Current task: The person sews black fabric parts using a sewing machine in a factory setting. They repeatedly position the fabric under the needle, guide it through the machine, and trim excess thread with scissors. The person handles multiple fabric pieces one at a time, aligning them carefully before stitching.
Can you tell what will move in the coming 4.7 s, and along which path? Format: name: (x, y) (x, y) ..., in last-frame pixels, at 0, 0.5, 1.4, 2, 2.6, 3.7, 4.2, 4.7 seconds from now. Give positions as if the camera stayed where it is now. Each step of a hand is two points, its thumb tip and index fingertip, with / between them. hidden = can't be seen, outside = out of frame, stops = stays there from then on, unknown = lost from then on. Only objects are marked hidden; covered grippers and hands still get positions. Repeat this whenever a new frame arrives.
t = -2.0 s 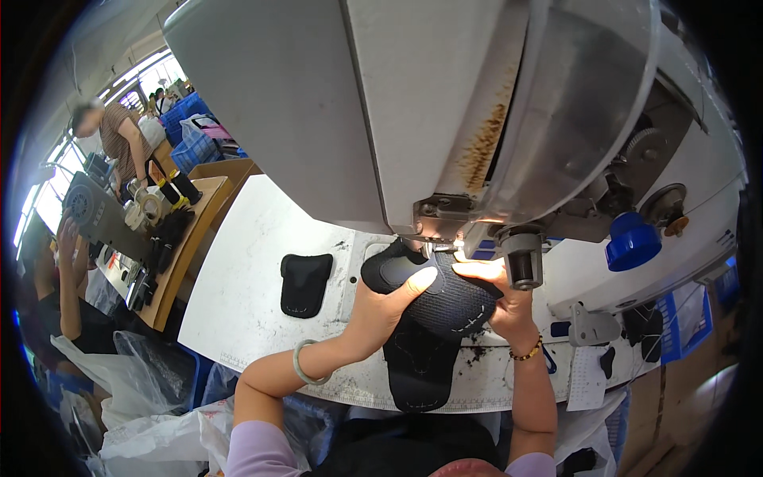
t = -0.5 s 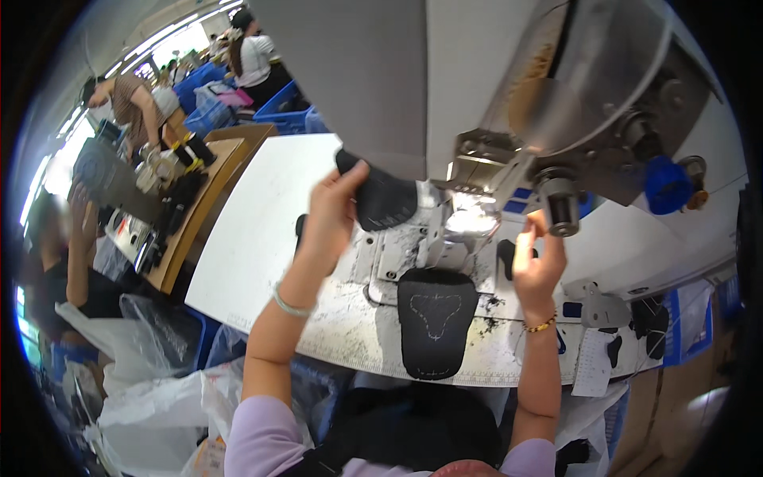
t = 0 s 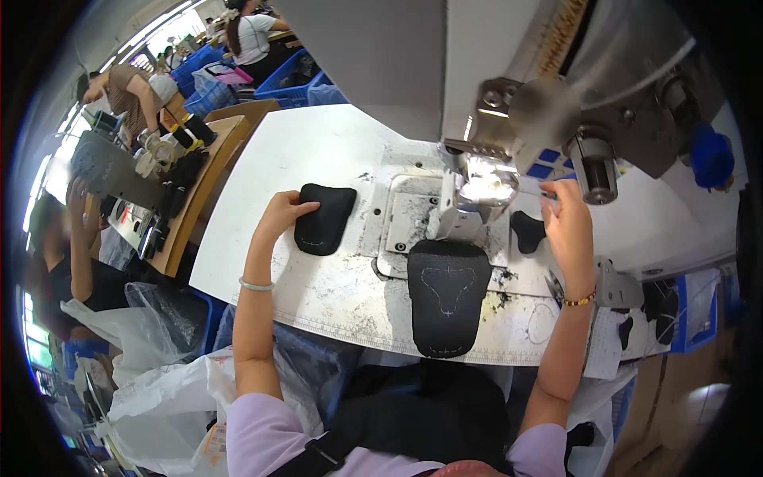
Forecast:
black mesh shoe tongue: (447, 296) (453, 297) (452, 265) (453, 256) (458, 258) (458, 213) (463, 211) (458, 201)
small black T-shaped patch: (527, 230) (527, 230) (465, 248) (462, 238) (466, 240) (453, 183) (457, 187) (454, 176)
left hand: (313, 203)/(304, 206) (433, 286)/(434, 250) (456, 241)/(465, 226) (457, 235)/(467, 229) (455, 228)/(464, 225) (437, 167)/(449, 164) (449, 183)/(454, 181) (449, 170)/(454, 157)
right hand: (545, 203)/(548, 189) (531, 228)/(533, 216) (470, 251)/(483, 212) (474, 236)/(496, 222) (488, 270)/(464, 278) (464, 233)/(467, 201) (471, 238)/(469, 208) (482, 238)/(470, 201)

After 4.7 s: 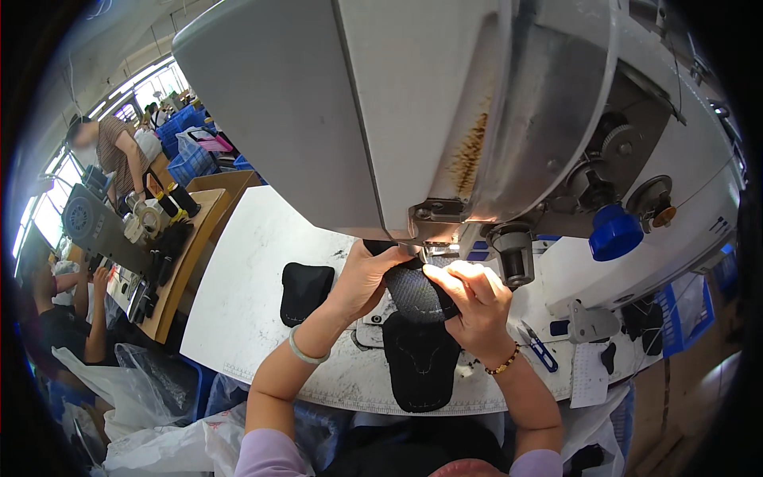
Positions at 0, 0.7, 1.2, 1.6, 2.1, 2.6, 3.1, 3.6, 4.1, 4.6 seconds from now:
small black T-shaped patch: (412, 259) (411, 256) (410, 256) (402, 260) (403, 266) (399, 273) (405, 278) (409, 278) (422, 282) (434, 282)
left hand: (412, 248)/(416, 235) (413, 243)/(420, 238) (407, 243)/(417, 241) (401, 258)/(412, 256) (401, 268)/(410, 277) (405, 252)/(404, 237) (406, 264)/(408, 262) (408, 274)/(412, 274) (409, 302)/(422, 284) (412, 296)/(428, 283)
right hand: (449, 304)/(433, 274) (449, 293)/(436, 282) (458, 292)/(442, 277) (480, 292)/(459, 275) (479, 271)/(478, 261) (485, 265)/(488, 249) (453, 293)/(442, 277) (446, 304)/(434, 294) (452, 299)/(443, 294) (466, 298)/(459, 293)

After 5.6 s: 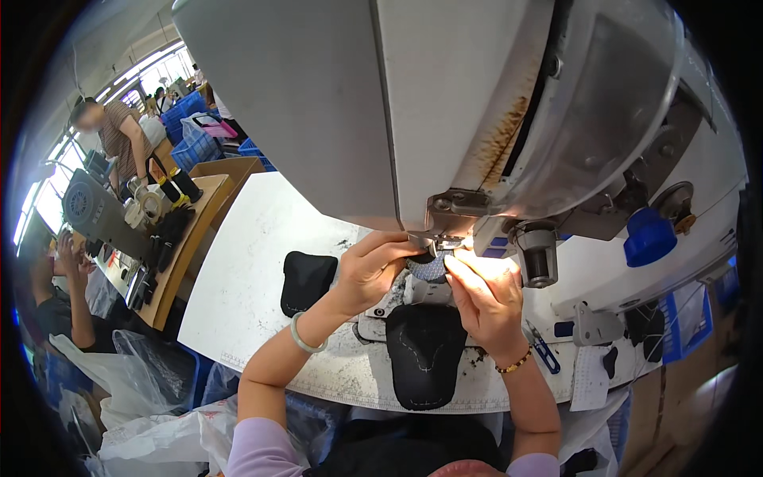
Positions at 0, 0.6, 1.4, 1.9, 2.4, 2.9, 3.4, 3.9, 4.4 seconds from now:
black mesh shoe tongue: (427, 260) (437, 259) (439, 259) (419, 276) (430, 275) (436, 279) (432, 264) (430, 257) (431, 251)
small black T-shaped patch: (422, 254) (430, 252) (435, 259) (408, 275) (423, 280) (432, 279) (430, 264) (426, 254) (426, 252)
left hand: (408, 258)/(415, 248) (400, 265)/(421, 253) (409, 278)/(430, 263) (398, 285)/(417, 262) (401, 293)/(422, 268) (403, 299)/(427, 263) (405, 272)/(420, 249) (404, 263)/(417, 244) (392, 268)/(415, 249)
right hand: (451, 284)/(448, 268) (450, 280)/(451, 259) (448, 281)/(452, 266) (454, 276)/(456, 264) (438, 301)/(441, 291) (453, 303)/(448, 296) (455, 287)/(445, 274) (449, 287)/(442, 272) (447, 282)/(445, 263)

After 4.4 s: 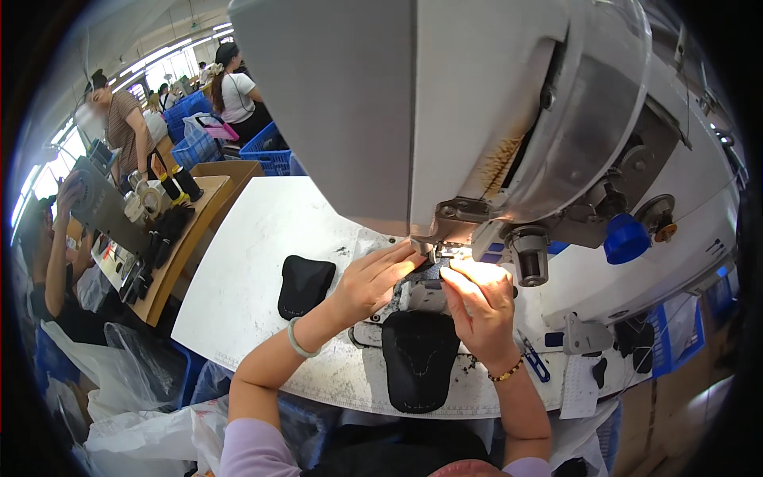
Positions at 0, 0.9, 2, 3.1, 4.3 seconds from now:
black mesh shoe tongue: (429, 260) (434, 270) (415, 286) (436, 292) (423, 275)
small black T-shaped patch: (424, 260) hidden (415, 283) (417, 273) (415, 257)
left hand: (391, 275)/(415, 257) (408, 276)/(418, 255) (406, 275)/(413, 264) (431, 277)/(426, 259) (406, 244)/(414, 240)
right hand: (444, 290)/(443, 271) (452, 285)/(451, 271) (445, 313)/(432, 298) (478, 291)/(462, 280) (517, 266)/(522, 252)

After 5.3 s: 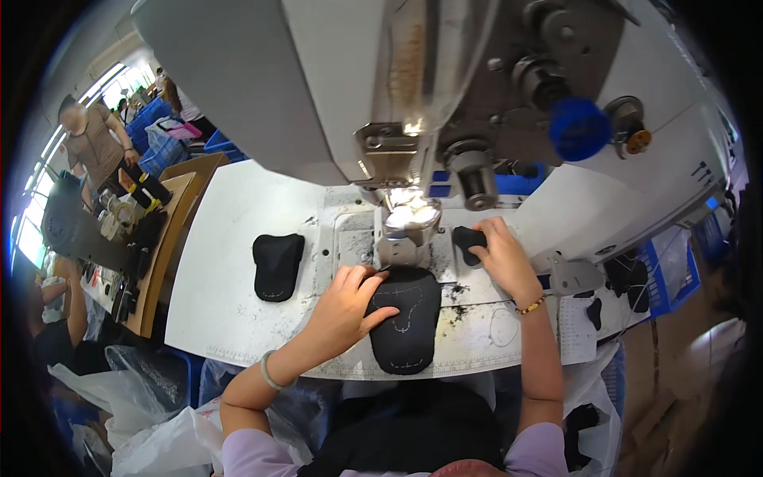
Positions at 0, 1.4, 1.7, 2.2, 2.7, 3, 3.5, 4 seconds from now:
black mesh shoe tongue: (404, 318) (392, 284) (389, 283) (390, 283) (377, 276) (386, 244) stops
small black T-shaped patch: (469, 243) (399, 263) (396, 262) (397, 265) (373, 241) (379, 218) stops
left hand: (390, 313)/(384, 279) (399, 265)/(404, 256) (392, 262)/(402, 258) (391, 259)/(400, 255) (362, 237)/(372, 234) (372, 208)/(377, 202) (373, 207)/(382, 199) (382, 219)/(386, 214)
right hand: (474, 249)/(479, 232) (411, 265)/(430, 266) (406, 263)/(426, 266) (434, 263)/(450, 260) (408, 280)/(387, 261) (403, 261)/(399, 227) (408, 256)/(403, 227) (416, 256)/(407, 231)

